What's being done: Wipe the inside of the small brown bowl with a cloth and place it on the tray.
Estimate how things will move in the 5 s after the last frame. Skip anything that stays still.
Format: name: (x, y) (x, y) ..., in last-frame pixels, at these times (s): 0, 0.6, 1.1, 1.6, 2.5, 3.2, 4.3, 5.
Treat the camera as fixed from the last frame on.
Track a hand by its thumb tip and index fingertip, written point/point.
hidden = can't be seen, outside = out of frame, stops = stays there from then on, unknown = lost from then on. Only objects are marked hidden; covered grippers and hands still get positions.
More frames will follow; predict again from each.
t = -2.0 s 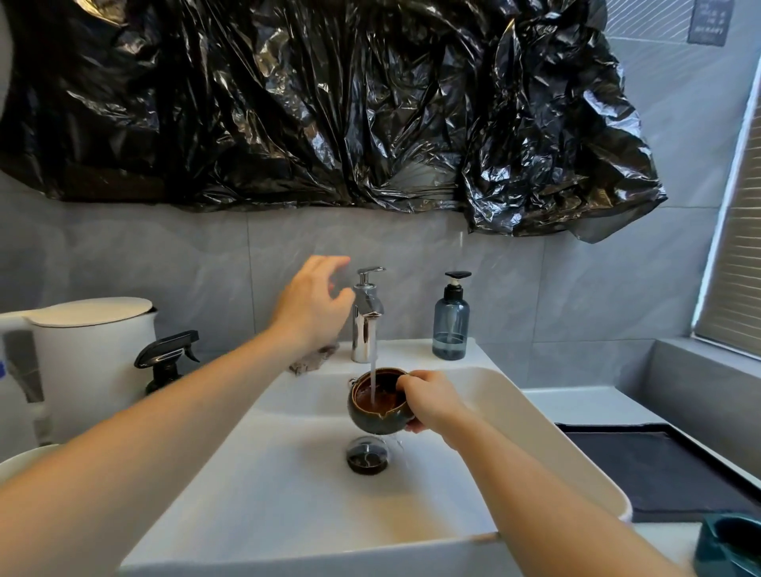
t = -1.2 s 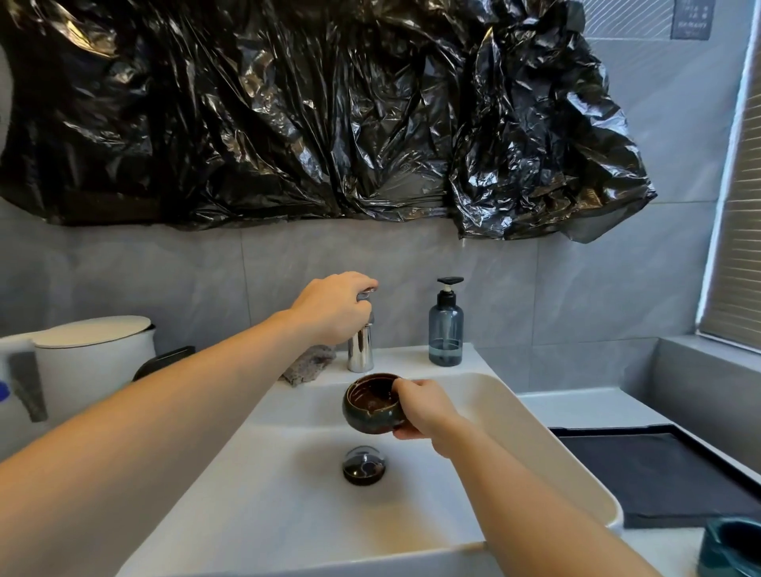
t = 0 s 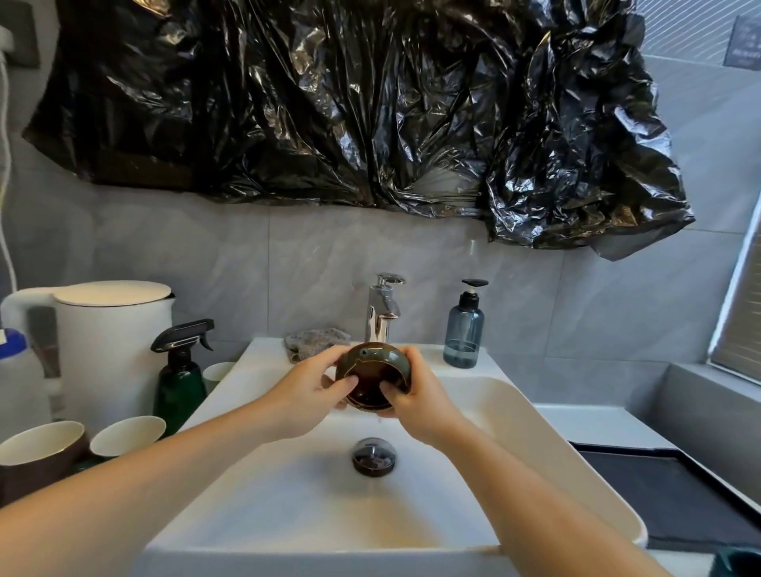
small brown ceramic bowl: (373, 376) (268, 330) (266, 330) (345, 344) (376, 374) (375, 364) (375, 368) (388, 373)
gray cloth: (315, 344) (309, 355) (315, 355) (429, 376) (376, 390) (384, 386) (417, 372) (416, 402)
left hand: (354, 375)/(366, 351) (242, 312)/(252, 331) (240, 312)/(248, 331) (331, 327)/(328, 339) (364, 356)/(370, 362) (362, 346)/(370, 347) (358, 346)/(366, 341) (375, 355)/(377, 348)
right hand: (383, 384)/(384, 361) (319, 351)/(313, 337) (332, 355)/(333, 361) (453, 379)/(440, 367) (384, 396)/(387, 417) (384, 393)/(365, 392) (430, 354)/(415, 357) (416, 356)/(399, 353)

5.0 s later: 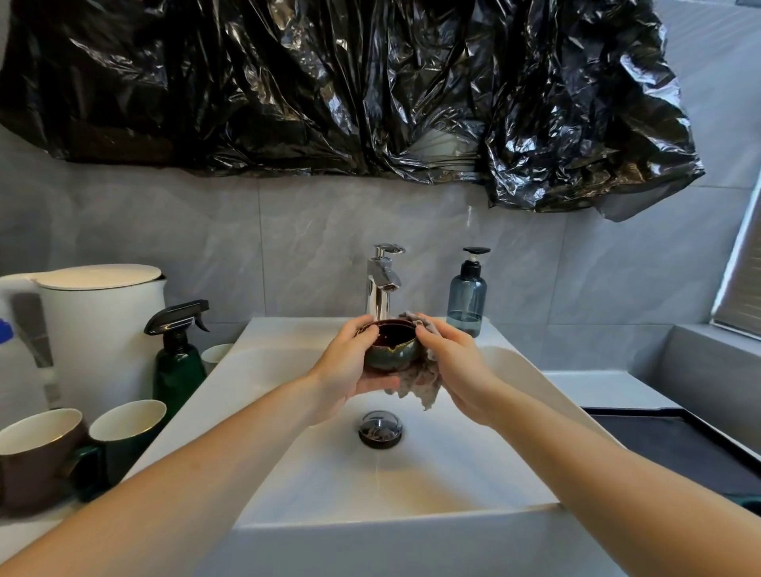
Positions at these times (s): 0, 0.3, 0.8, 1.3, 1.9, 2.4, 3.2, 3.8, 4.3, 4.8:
small brown ceramic bowl: (391, 345) (399, 346) (375, 352) (378, 343) (381, 338) (369, 324) (381, 371) (390, 358) (396, 352) (390, 355)
gray cloth: (421, 372) (427, 376) (381, 328) (399, 357) (410, 376) (383, 394) (398, 368) (420, 379) (430, 386) (405, 339)
left hand: (377, 327)/(378, 320) (417, 365)/(400, 348) (373, 321)/(391, 336) (355, 312)/(381, 328) (351, 309)/(377, 322) (358, 303)/(367, 321) (375, 327)/(391, 353) (401, 360)/(397, 366) (417, 378)/(382, 321) (412, 394)/(386, 326)
right hand: (419, 327)/(401, 324) (426, 328)/(407, 338) (390, 345)/(378, 310) (403, 339)/(389, 304) (414, 326)/(399, 313) (395, 364)/(372, 370) (394, 346)/(384, 315) (414, 337)/(395, 323) (432, 343)/(412, 342) (415, 341)/(394, 321)

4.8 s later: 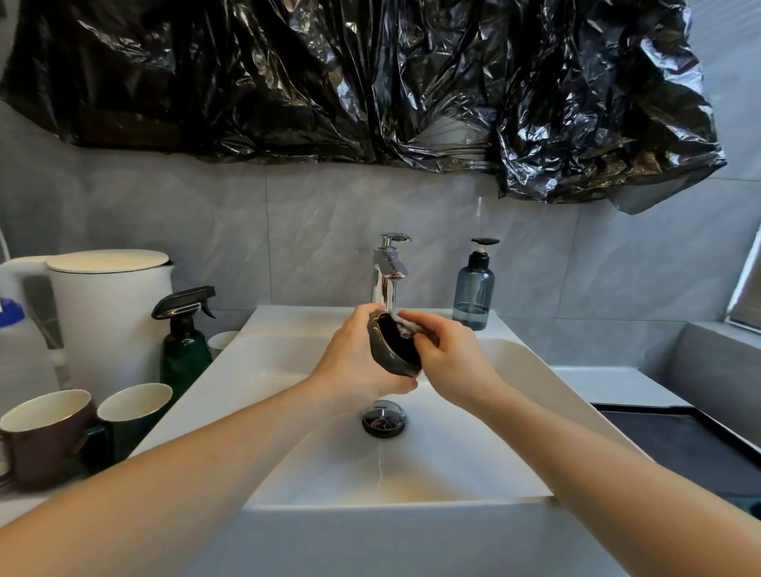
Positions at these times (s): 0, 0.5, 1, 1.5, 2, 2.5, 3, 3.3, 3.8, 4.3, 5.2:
small brown ceramic bowl: (395, 344) (386, 340) (388, 326) (392, 344) (387, 345) (376, 325) (387, 307) (393, 316) (398, 323) (386, 340) (377, 322)
gray cloth: (410, 328) (406, 365) (425, 336) (423, 357) (408, 345) (413, 361) (420, 356) (410, 332) (425, 362) (399, 318) (398, 312)
left hand: (416, 383)/(391, 315) (404, 382)/(385, 302) (397, 368)/(380, 284) (399, 388)/(389, 295) (398, 386)/(385, 286) (398, 369)/(371, 287) (418, 323)/(389, 296) (402, 293)/(411, 326) (385, 289)/(420, 329) (389, 296)/(429, 327) (359, 285)/(417, 311)
right hand: (420, 331)/(399, 310) (412, 351)/(382, 344) (440, 324)/(407, 310) (427, 318)/(404, 308) (415, 313)/(395, 298) (415, 320)/(394, 315) (435, 311)/(405, 312) (423, 322)/(411, 281) (434, 310)/(410, 296) (412, 321)/(403, 277) (406, 320)/(403, 273)

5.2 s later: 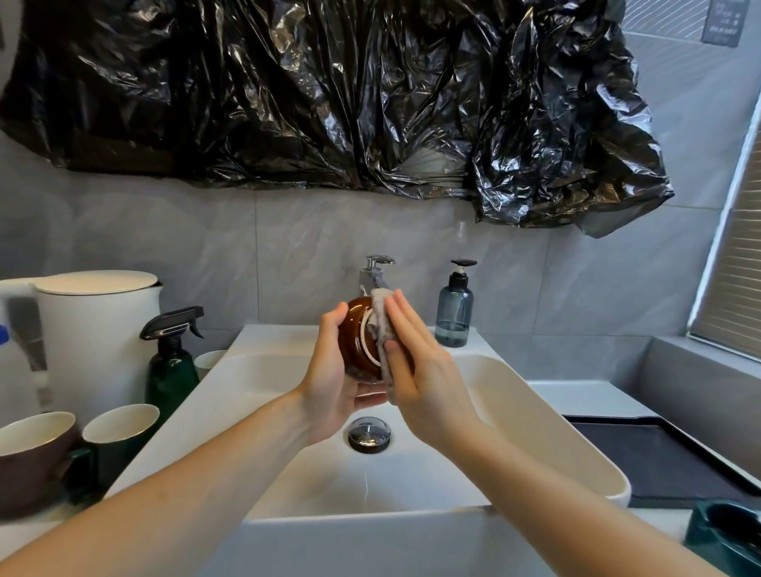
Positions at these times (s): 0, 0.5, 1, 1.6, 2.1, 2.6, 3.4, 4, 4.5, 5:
small brown ceramic bowl: (363, 340) (345, 329) (390, 359) (381, 350) (378, 360) (376, 353) (377, 356) (389, 371) (360, 338) (358, 337)
gray cloth: (383, 331) (380, 358) (421, 355) (419, 356) (373, 350) (373, 369) (391, 383) (401, 328) (397, 411) (366, 360)
left hand: (346, 306)/(400, 330) (314, 306)/(377, 318) (371, 321)/(415, 365) (412, 394)/(378, 330) (403, 398)/(380, 320) (395, 393)/(370, 311) (390, 398)/(374, 313) (389, 404)/(391, 321) (382, 372)/(341, 293) (393, 385)/(343, 309)
right hand: (390, 339)/(387, 295) (380, 365)/(381, 312) (425, 334)/(404, 327) (423, 337)/(403, 315) (386, 361)/(364, 346) (385, 376)/(374, 384) (388, 363)/(377, 377) (408, 338)/(391, 319) (394, 362)/(377, 373) (374, 373)/(355, 348)

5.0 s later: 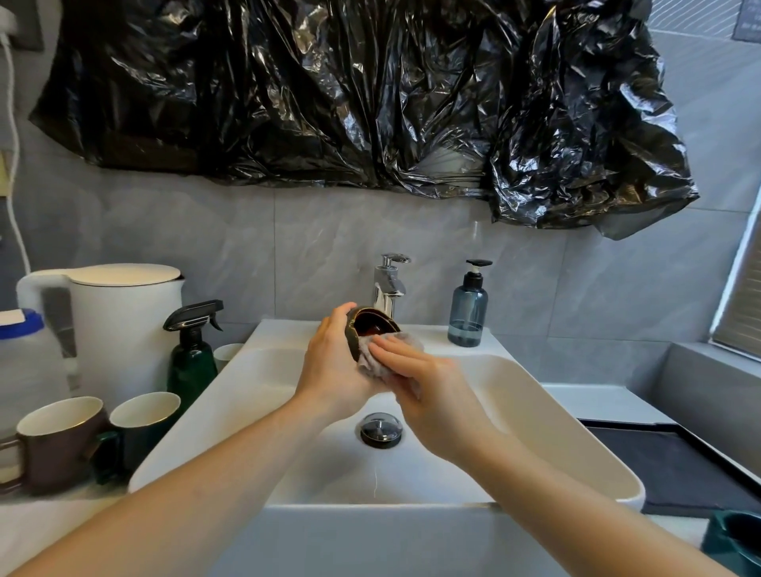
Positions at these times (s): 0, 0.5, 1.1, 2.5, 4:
small brown ceramic bowl: (372, 333) (394, 371) (402, 362) (388, 341) (401, 362)
gray cloth: (380, 356) (386, 340) (450, 321) (424, 393) (412, 380)
left hand: (406, 382)/(358, 306) (418, 406)/(416, 336) (418, 408)/(400, 325) (407, 382)/(375, 299) (395, 404)/(405, 319)
right hand: (388, 369)/(370, 344) (401, 347)/(388, 317) (466, 313)/(462, 295) (420, 349)/(405, 351) (418, 375)/(388, 366)

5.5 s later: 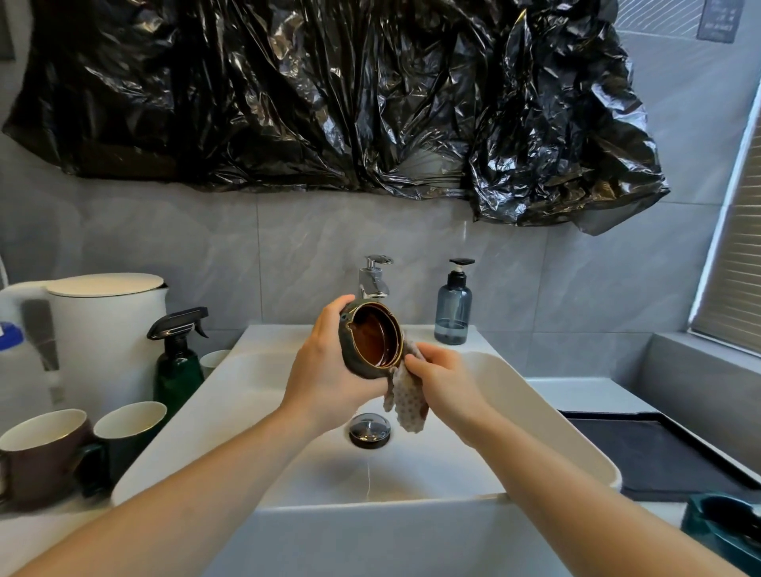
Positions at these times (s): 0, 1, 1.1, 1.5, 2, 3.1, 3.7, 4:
small brown ceramic bowl: (371, 338) (350, 330) (350, 327) (358, 327) (372, 334) (376, 362) (506, 374) (587, 372)
gray cloth: (408, 393) (368, 337) (364, 340) (372, 354) (400, 360) (419, 462) stops
left hand: (396, 380)/(357, 297) (350, 307)/(389, 342) (345, 306)/(390, 340) (346, 303)/(383, 332) (370, 317)/(390, 343) (409, 405)/(373, 335) (532, 403)/(477, 328) (540, 382)/(542, 359)
right hand: (410, 358)/(388, 360) (384, 360)/(366, 317) (381, 365)/(358, 325) (386, 368)/(368, 329) (412, 342)/(399, 318) (418, 424)/(401, 404) (535, 379)/(517, 366) (618, 375)/(604, 366)

